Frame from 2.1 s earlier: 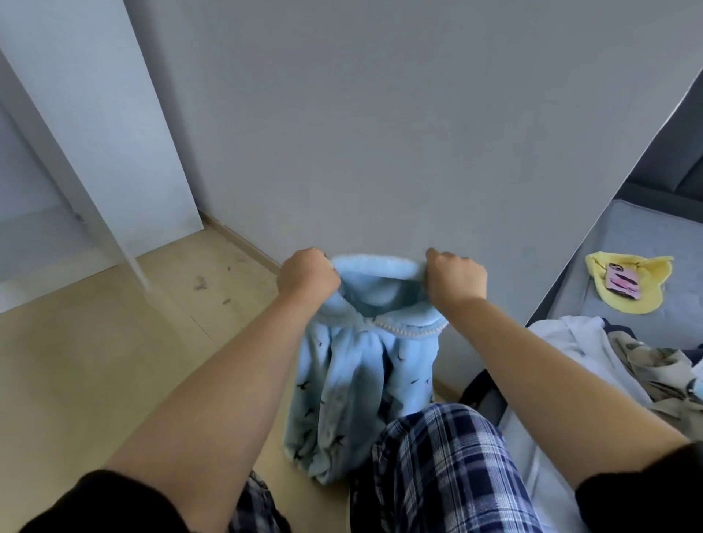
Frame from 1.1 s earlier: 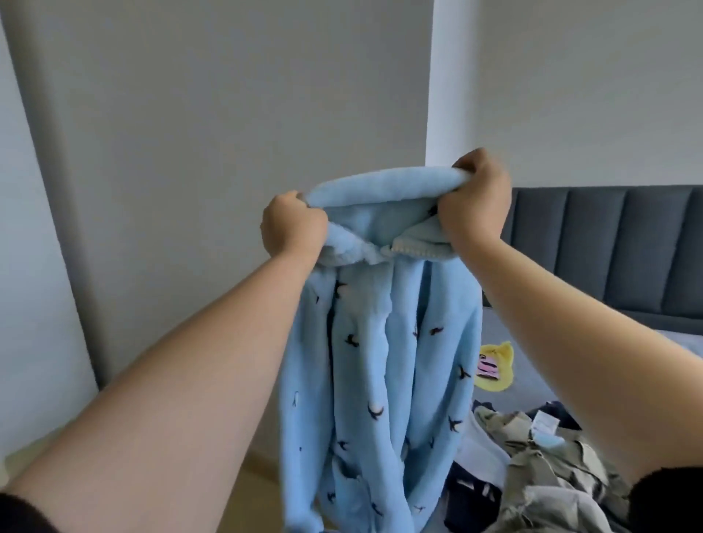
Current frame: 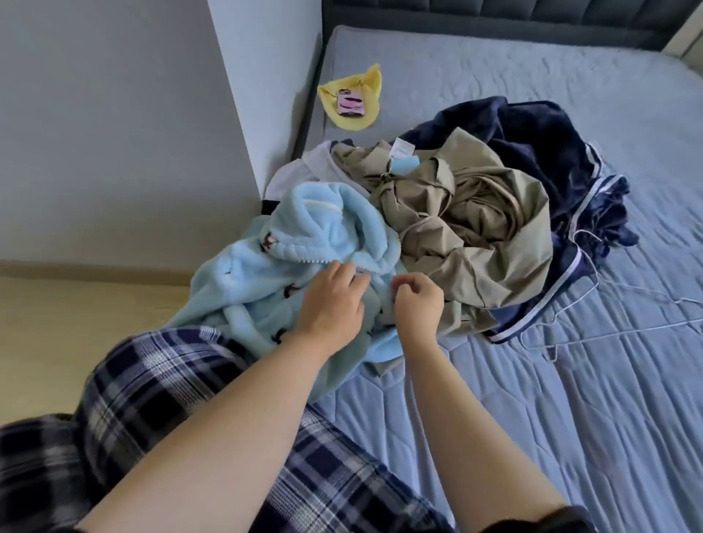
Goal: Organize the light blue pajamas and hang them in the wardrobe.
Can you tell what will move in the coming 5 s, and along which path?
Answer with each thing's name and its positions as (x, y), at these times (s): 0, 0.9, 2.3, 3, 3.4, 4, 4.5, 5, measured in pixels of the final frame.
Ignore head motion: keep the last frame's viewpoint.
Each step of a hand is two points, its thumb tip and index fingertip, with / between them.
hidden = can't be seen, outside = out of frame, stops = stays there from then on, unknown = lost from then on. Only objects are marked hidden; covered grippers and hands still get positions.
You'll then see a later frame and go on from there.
light blue fleece pajama top: (291, 280) (305, 291) (305, 291) (305, 291) (305, 291) (303, 297) (271, 283) (250, 292)
white wire hanger: (610, 308) (628, 313) (328, 115) (309, 249) (317, 213) (368, 179) (373, 182) (258, 192)
left hand: (348, 302)/(358, 282) (384, 329)/(400, 294) (259, 240)/(273, 235) (260, 248)/(272, 251) (273, 220)/(279, 228) (266, 250)/(268, 265) (224, 228)/(223, 242) (245, 227)/(235, 232)
right hand: (407, 289)/(392, 278) (501, 320)/(493, 324) (407, 248)/(403, 259) (372, 252)/(374, 250) (371, 206)/(360, 221) (396, 168)/(387, 174) (405, 161)/(393, 166) (292, 200)/(291, 214)

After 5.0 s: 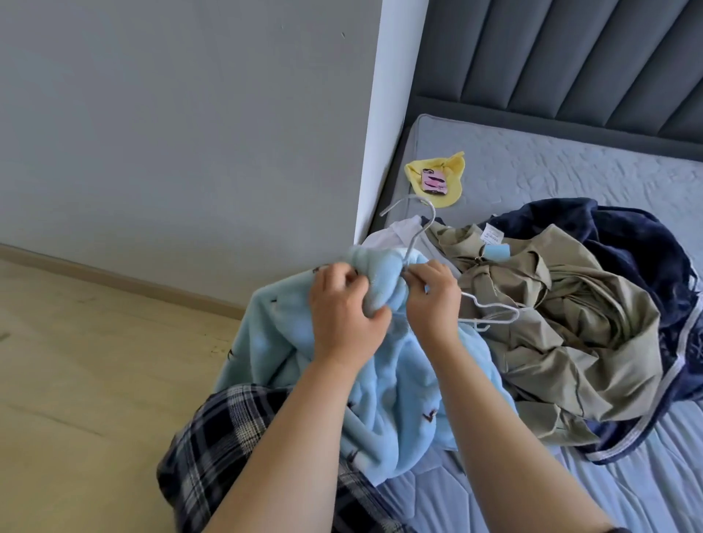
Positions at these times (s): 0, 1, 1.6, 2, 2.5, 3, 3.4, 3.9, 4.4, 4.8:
light blue fleece pajama top: (373, 363) (372, 357) (377, 366) (378, 363) (394, 363) (407, 354) (405, 350) (385, 358) (379, 383) (375, 396)
white wire hanger: (409, 275) (349, 289) (358, 299) (361, 300) (355, 309) (336, 313) (328, 310) (314, 306) (325, 334) (291, 345)
left hand: (375, 298)/(363, 300) (319, 296)/(322, 282) (314, 301)/(323, 288) (329, 302)/(337, 291) (359, 279)/(348, 287) (351, 290)/(346, 307) (342, 291)/(335, 313) (323, 286)/(324, 304) (335, 324)/(333, 344) (300, 334)/(304, 356)
right hand: (411, 276)/(407, 289) (429, 304)/(431, 306) (464, 326)/(506, 275) (480, 323)/(530, 264) (499, 309)/(499, 263) (499, 247)/(490, 228) (492, 220)/(471, 210) (435, 238)/(429, 236) (444, 304)/(451, 303) (438, 290)/(422, 288)

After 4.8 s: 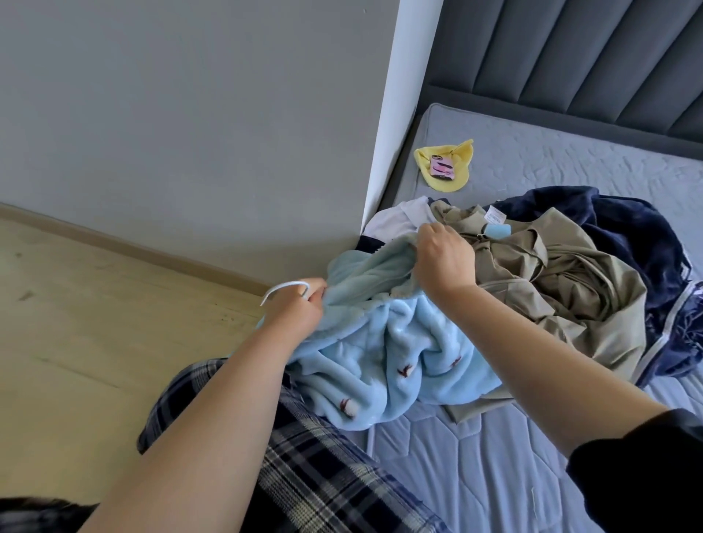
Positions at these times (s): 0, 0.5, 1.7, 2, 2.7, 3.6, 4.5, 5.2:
light blue fleece pajama top: (379, 341) (383, 334) (393, 332) (375, 335) (378, 337) (363, 328) (368, 320) (213, 170)
white wire hanger: (304, 297) (305, 297) (321, 269) (259, 282) (256, 304) (300, 295) (323, 247) outside
left hand: (313, 288)/(316, 306) (319, 285)/(331, 299) (312, 260)/(304, 280) (373, 266)/(378, 260) (385, 291)/(387, 300) (365, 302)/(355, 319) (347, 279)/(355, 282) outside
right hand: (441, 254)/(427, 251) (422, 251)/(408, 245) (439, 250)/(443, 255) (395, 262)/(400, 265) (425, 273)/(444, 297) (419, 259)/(400, 270) (420, 275)/(418, 286) outside

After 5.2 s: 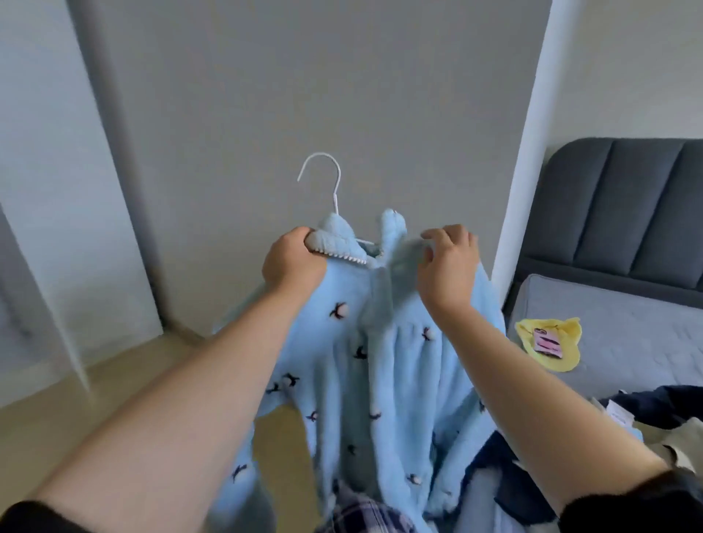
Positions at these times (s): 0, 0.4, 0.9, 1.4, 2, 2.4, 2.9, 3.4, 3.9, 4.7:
light blue fleece pajama top: (368, 374) (267, 285) (213, 318) (230, 341) (246, 344) (237, 353) (243, 357) (261, 360) (262, 388) (224, 417)
white wire hanger: (338, 236) (218, 139) (190, 204) (216, 203) (211, 216) (225, 220) (236, 236) (239, 237) (234, 261) (239, 305)
left hand: (310, 250)/(317, 245) (208, 171)/(205, 162) (172, 229)/(174, 229) (179, 219)/(193, 209) (176, 231)/(165, 229) (192, 236)/(182, 230) (201, 256)/(191, 242) (200, 258)/(191, 241) (215, 277)/(211, 259) (181, 308)/(200, 288)
right hand: (434, 249)/(425, 245) (278, 184)/(283, 187) (200, 282)/(208, 277) (241, 220)/(254, 249) (310, 224)/(310, 228) (291, 223)/(311, 235) (325, 242)/(326, 223) (277, 254)/(272, 244) (273, 269)/(263, 250) (288, 277)/(294, 296)

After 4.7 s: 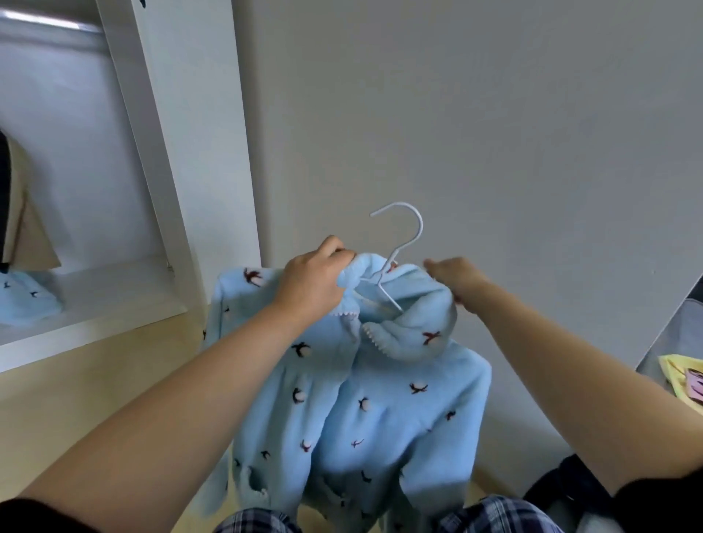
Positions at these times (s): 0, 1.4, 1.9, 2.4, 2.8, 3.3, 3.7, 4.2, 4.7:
light blue fleece pajama top: (351, 396) (290, 276) (201, 39) outside outside outside outside outside outside
white wire hanger: (379, 288) (281, 203) outside outside outside outside outside outside outside
left hand: (325, 282)/(344, 265) (239, 219)/(236, 215) (161, 38)/(170, 49) outside outside outside outside outside outside
right hand: (425, 265)/(427, 286) (308, 221)/(322, 221) outside/(195, 12) outside outside outside outside outside outside

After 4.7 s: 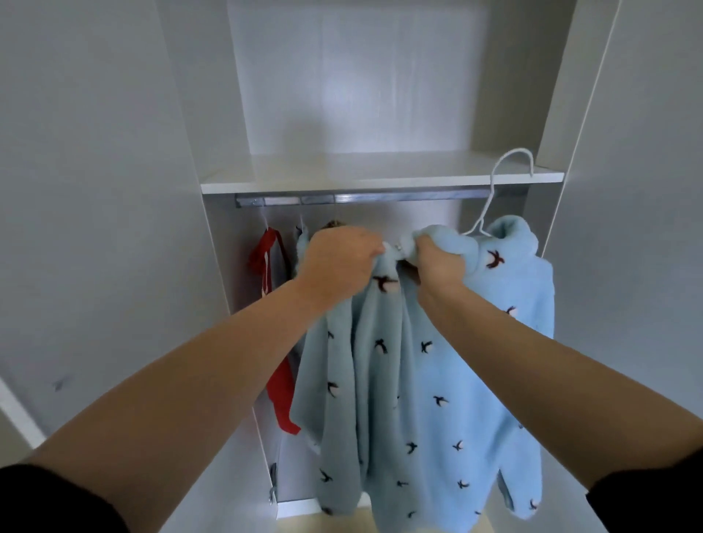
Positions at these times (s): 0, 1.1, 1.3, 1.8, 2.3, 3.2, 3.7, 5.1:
light blue fleece pajama top: (423, 368) (395, 399) (388, 402) (437, 371) (404, 305) (380, 297) (385, 291) hidden
white wire hanger: (479, 231) (406, 263) (420, 277) (428, 260) (397, 207) (373, 220) (373, 220) hidden
left hand: (367, 251)/(368, 262) (320, 279)/(317, 288) (357, 307)/(355, 316) (404, 292)/(402, 283) (381, 252)/(385, 256) (374, 269)/(378, 270) (424, 330)/(414, 293) unknown
right hand: (415, 241)/(415, 248) (434, 285)/(438, 294) (447, 289)/(467, 296) (440, 273)/(454, 276) (398, 230)/(399, 232) (389, 258)/(384, 258) (444, 327)/(455, 309) unknown

